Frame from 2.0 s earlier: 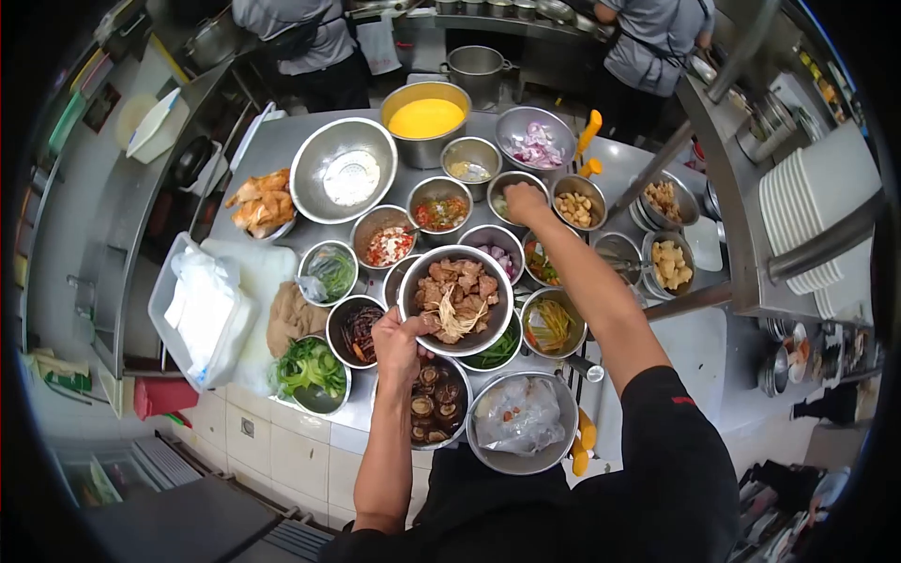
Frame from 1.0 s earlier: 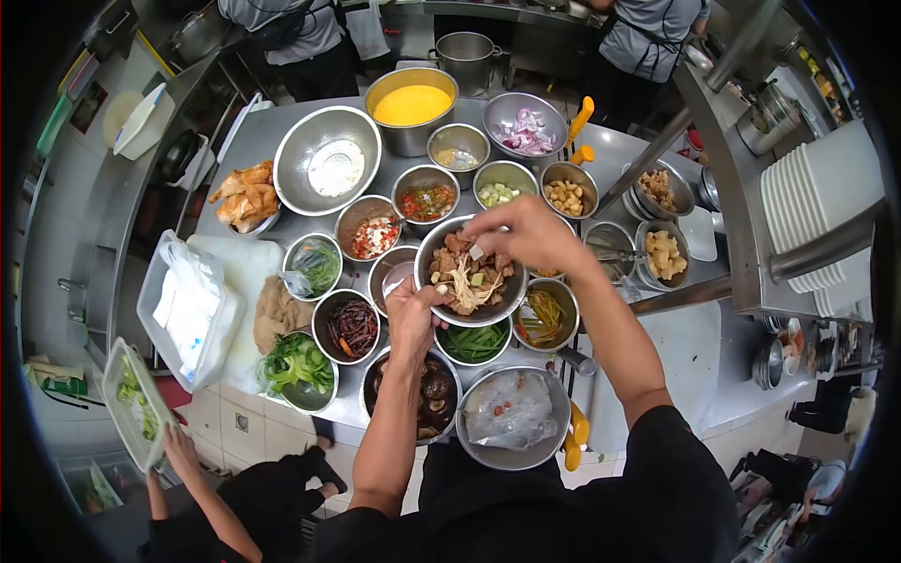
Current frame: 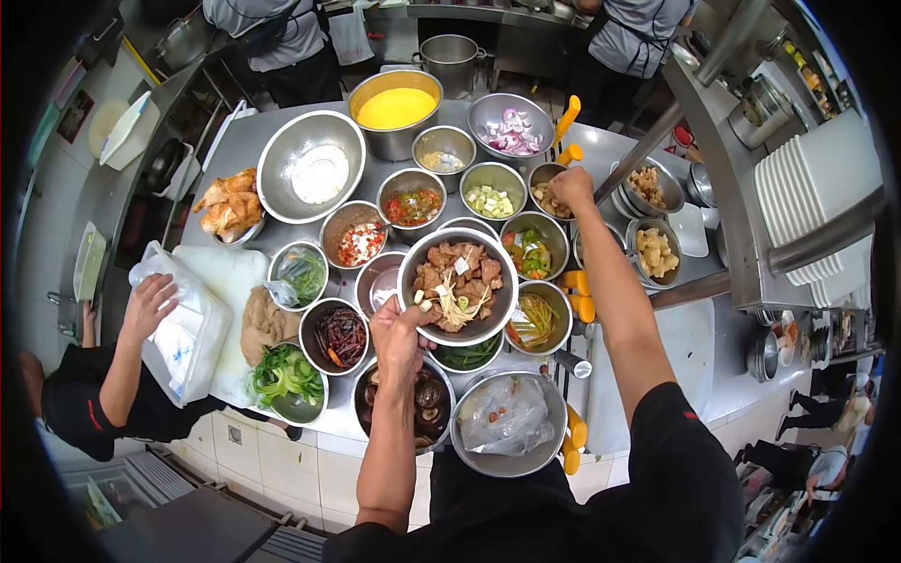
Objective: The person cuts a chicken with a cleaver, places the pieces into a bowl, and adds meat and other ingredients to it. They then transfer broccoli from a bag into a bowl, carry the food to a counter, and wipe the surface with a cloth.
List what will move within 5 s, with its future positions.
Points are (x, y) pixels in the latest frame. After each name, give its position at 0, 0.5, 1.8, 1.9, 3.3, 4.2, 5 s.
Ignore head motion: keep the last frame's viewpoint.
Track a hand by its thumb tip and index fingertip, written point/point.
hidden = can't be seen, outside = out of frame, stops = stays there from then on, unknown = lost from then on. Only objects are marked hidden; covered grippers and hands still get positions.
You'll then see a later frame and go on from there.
steel bowl of meat and mushrooms: (458, 286) (537, 335) (799, 373) (801, 371) (801, 320) stops
steel bowl for broccoli: hidden hidden (831, 347) (831, 347) (834, 345) (836, 370) (703, 490)
handful of golden garlic cloves: (560, 193) (528, 341) (795, 374) (797, 372) hidden hidden hidden
left hand: (425, 307)/(422, 303) (496, 354)/(499, 340) (792, 370)/(794, 366) (795, 367)/(796, 363) (800, 341)/(791, 340) (800, 388)/(796, 392) (685, 502)/(682, 502)
right hand: (553, 178)/(555, 179) (572, 323)/(560, 300) (785, 399)/(782, 400) (788, 396)/(787, 397) (822, 339)/(822, 339) (823, 378)/(823, 379) (719, 470)/(718, 458)

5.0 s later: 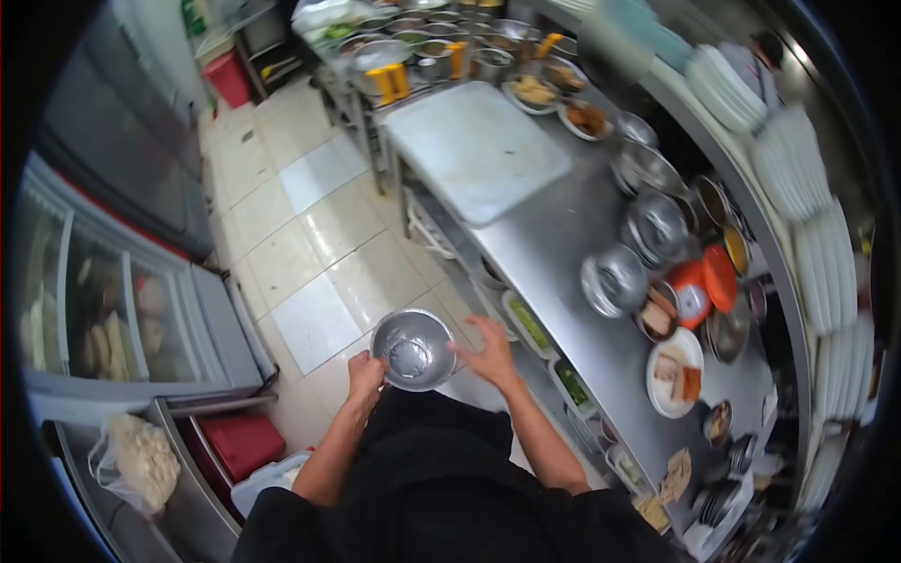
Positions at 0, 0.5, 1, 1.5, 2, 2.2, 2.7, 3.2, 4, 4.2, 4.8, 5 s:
steel bowl for broccoli: (414, 349) (336, 316) (273, 299) (257, 179) (265, 154) (251, 162) (228, 140) (197, 112) (229, 21) (232, 18) (251, 6) (254, 5)
left hand: (388, 360)/(386, 356) (326, 341)/(325, 340) (269, 327)/(265, 328) (246, 204)/(242, 206) (260, 180)/(259, 179) (251, 187)/(250, 187) (229, 164)/(223, 167) (192, 130)/(191, 130) (223, 34)/(224, 33) (225, 31)/(226, 29) (242, 15)/(245, 13) (245, 14)/(248, 12)
right hand: (454, 342)/(467, 318) (428, 305)/(430, 289) (329, 189)/(327, 177) (341, 188)/(340, 183) (344, 199)/(345, 202) (346, 192)/(350, 195) (367, 193)/(375, 196) (310, 125)/(314, 130) (306, 94)/(310, 97) (279, 47)/(283, 49) (258, 7)/(258, 7) (259, 3)/(260, 3)

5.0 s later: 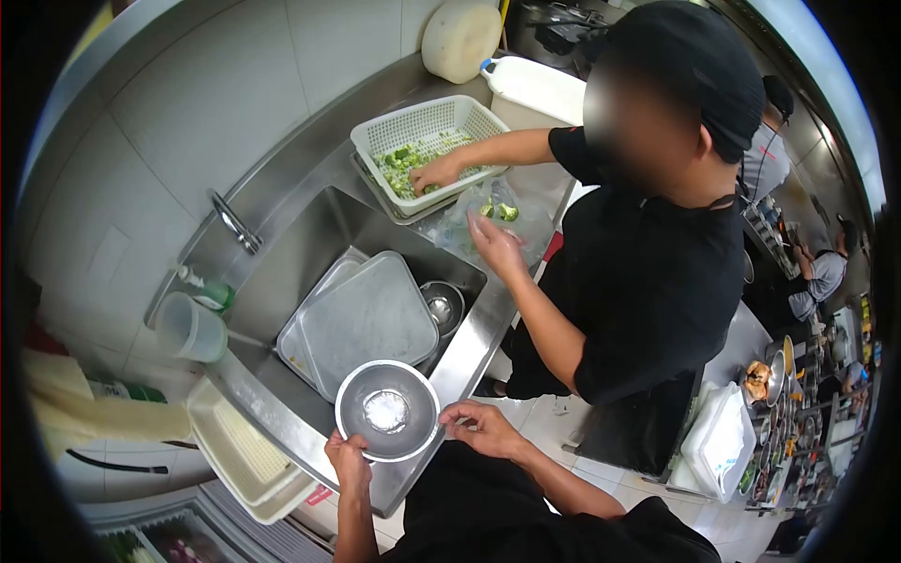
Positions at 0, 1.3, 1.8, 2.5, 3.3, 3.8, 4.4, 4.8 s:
steel bowl for broccoli: (387, 411) (404, 349) (408, 321) (424, 299) (433, 275) (449, 270) (449, 278) (445, 287)
handful of broccoli florets: hidden hidden hidden (499, 222) (505, 234) (499, 218) (447, 266) (437, 283)
left hand: (363, 438)/(358, 418) (377, 370)/(374, 357) (383, 345)/(380, 331) (399, 324)/(395, 312) (405, 294)/(404, 281) (423, 284)/(421, 280) (425, 295)/(424, 288) (421, 303)/(420, 293)
right hand: (451, 426)/(443, 418) (484, 255)/(483, 249) (475, 234)/(495, 200) (490, 217)/(489, 196) (499, 197)/(508, 189) (500, 220)/(492, 214) (469, 236)/(473, 224) (465, 224)/(461, 205)

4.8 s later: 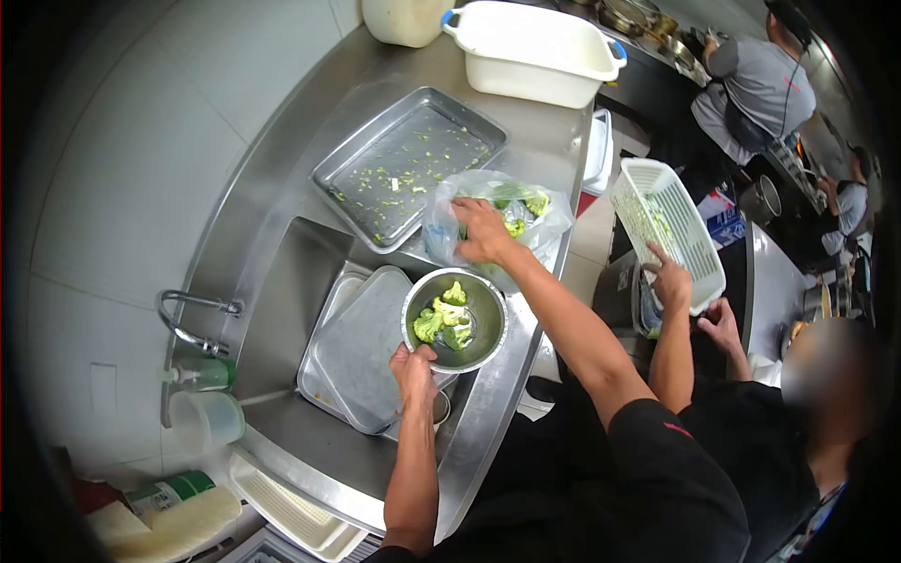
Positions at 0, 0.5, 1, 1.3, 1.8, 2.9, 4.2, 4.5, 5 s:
steel bowl for broccoli: (455, 321) (463, 320) (464, 325) (475, 325) (474, 322) (462, 317) (463, 325) (452, 337) (462, 331)
handful of broccoli florets: (445, 318) (454, 317) (454, 323) (464, 323) (463, 319) hidden hidden hidden hidden
handful of broccoli florets: (524, 208) (524, 208) (520, 209) (522, 216) (541, 198) (463, 315) (453, 328) (440, 336) (445, 334)
small handful of broccoli florets: hidden hidden hidden hidden hidden hidden (470, 209) (481, 204) (523, 220)
right hand: (465, 233)/(454, 208) (501, 246)/(504, 216) (506, 239)/(501, 205) (495, 246)/(492, 215) (524, 194)/(535, 179) (508, 211)/(517, 184) (469, 225)/(464, 201) (469, 207)/(472, 192) (507, 198)/(511, 189)

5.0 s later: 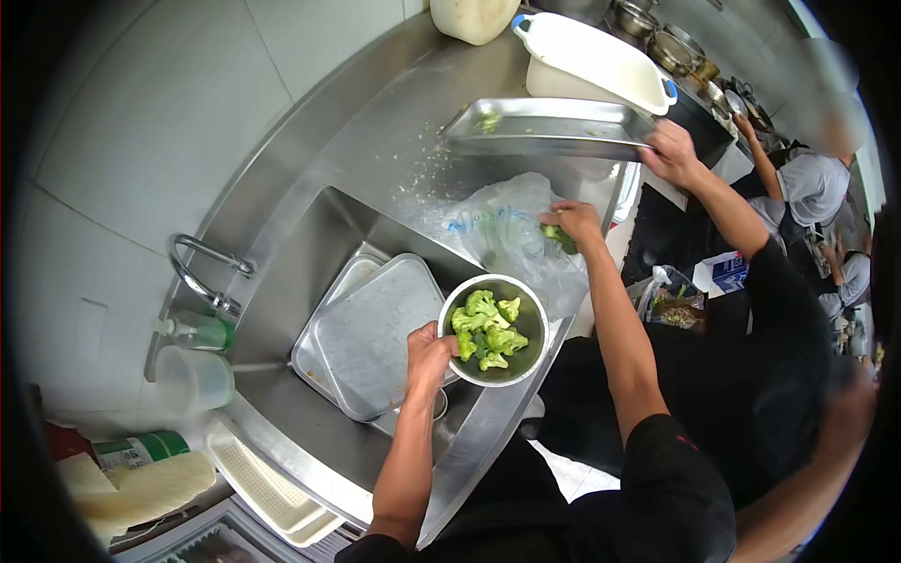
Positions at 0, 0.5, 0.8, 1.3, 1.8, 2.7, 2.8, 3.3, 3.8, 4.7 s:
steel bowl for broccoli: (493, 329) (492, 333) (480, 343) (450, 313) (432, 160) stops
clear plastic bag: (518, 239) (530, 241) (530, 241) (532, 262) (527, 251) (526, 247) (540, 238) (546, 232) (536, 230) (535, 222)
small handful of broccoli florets: (558, 232) (481, 318) (490, 325) (456, 295) (435, 152) (435, 152) (435, 152) (435, 152) (435, 152) hidden
few broccoli florets: hidden hidden hidden hidden (517, 246) (543, 244) (548, 237) (553, 227) (587, 223) (429, 142)
left hand: (456, 342)/(457, 333) (458, 350)/(460, 335) (446, 365)/(447, 344) (414, 336)/(411, 322) (414, 199)/(410, 202) (510, 225)/(512, 207) (519, 208)/(525, 192) (512, 264)/(508, 250) (480, 251)/(484, 232) (401, 142)/(395, 135)
right hand: (551, 208)/(554, 200) (472, 339)/(483, 302) (557, 268)/(561, 258) (527, 247)/(529, 227) (517, 203)/(517, 199) (552, 229)/(563, 220) (566, 228)/(576, 218) (569, 244)/(572, 231) (582, 231)/(582, 218) (420, 150)/(428, 134)

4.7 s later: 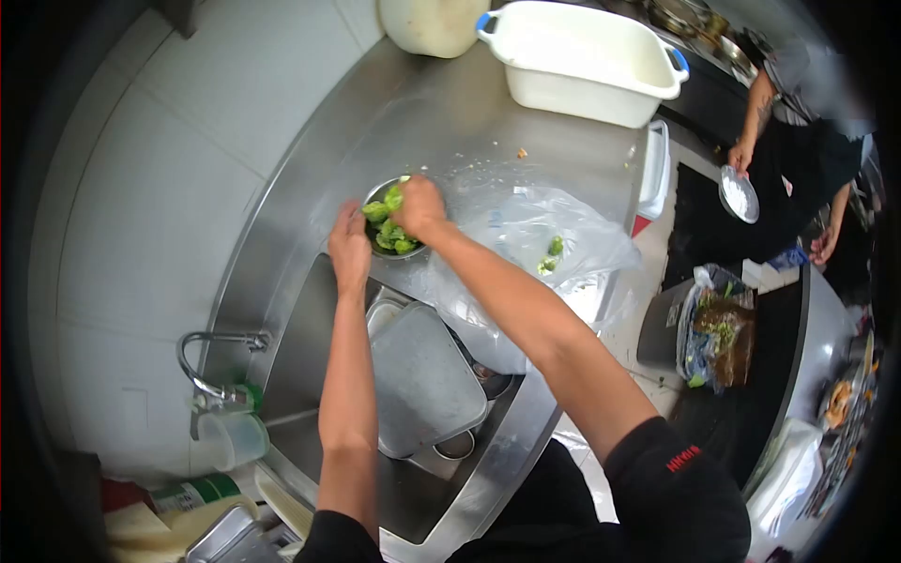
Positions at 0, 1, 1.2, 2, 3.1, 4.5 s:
steel bowl for broccoli: (398, 218) (377, 281) (382, 311) (512, 402) (733, 533) hidden
few broccoli florets: (394, 201) (380, 280) (385, 311) (511, 414) (752, 535) hidden
small broccoli pieces: (552, 253) (552, 253) (552, 253) (566, 458) hidden hidden
left hand: (362, 211)/(359, 199) (355, 318)/(345, 315) (363, 353)/(351, 352) (471, 434)/(475, 409) (744, 527)/(753, 519) unknown
right hand: (388, 210)/(395, 189) (535, 239)/(538, 221) (545, 227)/(539, 221) (560, 418)/(573, 398) (760, 552)/(776, 535) outside

